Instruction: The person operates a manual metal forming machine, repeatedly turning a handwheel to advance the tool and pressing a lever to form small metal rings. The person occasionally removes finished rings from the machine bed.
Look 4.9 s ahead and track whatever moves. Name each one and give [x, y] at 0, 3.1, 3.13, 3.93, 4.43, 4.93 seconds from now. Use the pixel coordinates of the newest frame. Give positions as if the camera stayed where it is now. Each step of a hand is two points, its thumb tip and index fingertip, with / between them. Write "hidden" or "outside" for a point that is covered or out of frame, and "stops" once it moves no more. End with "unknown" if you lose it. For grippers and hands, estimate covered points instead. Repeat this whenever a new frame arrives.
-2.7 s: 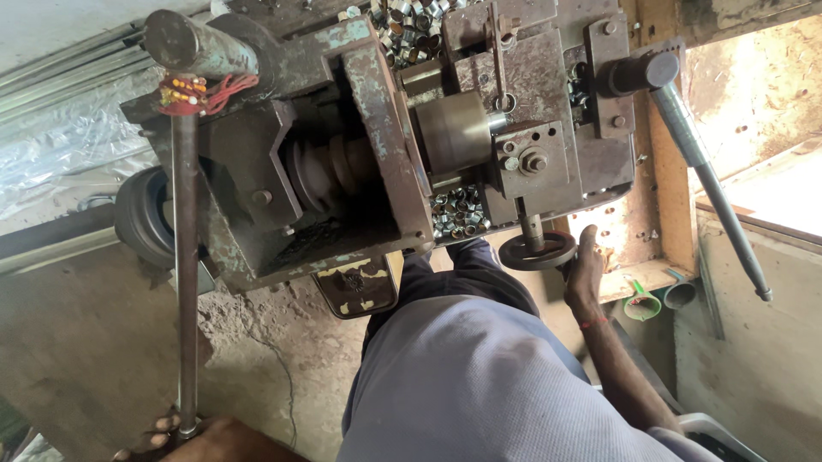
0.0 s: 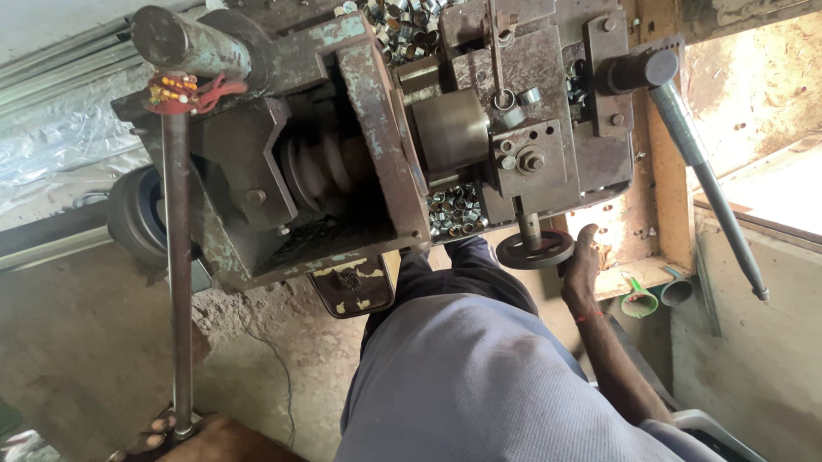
right hand: [598, 225]/[551, 242] [513, 271]/[514, 275] [504, 268]/[508, 269] [516, 274]/[513, 270] [593, 225]/[549, 240] [514, 265]/[515, 263]

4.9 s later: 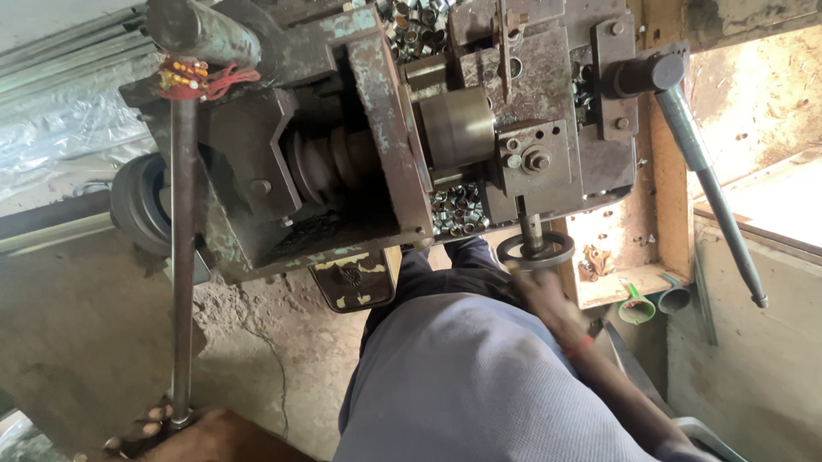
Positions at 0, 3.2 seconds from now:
right hand: [515, 264]/[515, 262] [494, 267]/[503, 255]

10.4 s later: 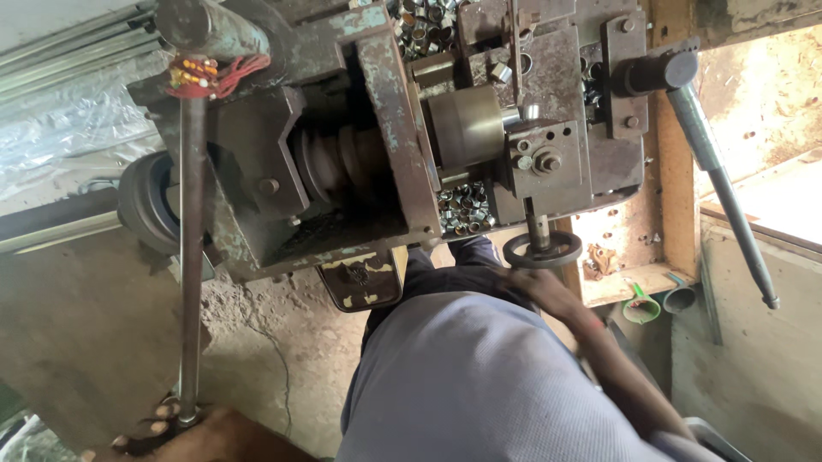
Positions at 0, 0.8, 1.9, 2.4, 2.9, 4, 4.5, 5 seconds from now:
right hand: [521, 275]/[516, 275] [602, 224]/[553, 235] [538, 260]/[525, 251] [554, 256]/[551, 241] [599, 231]/[557, 238] [513, 280]/[510, 285] [533, 269]/[523, 270] [581, 238]/[546, 247]

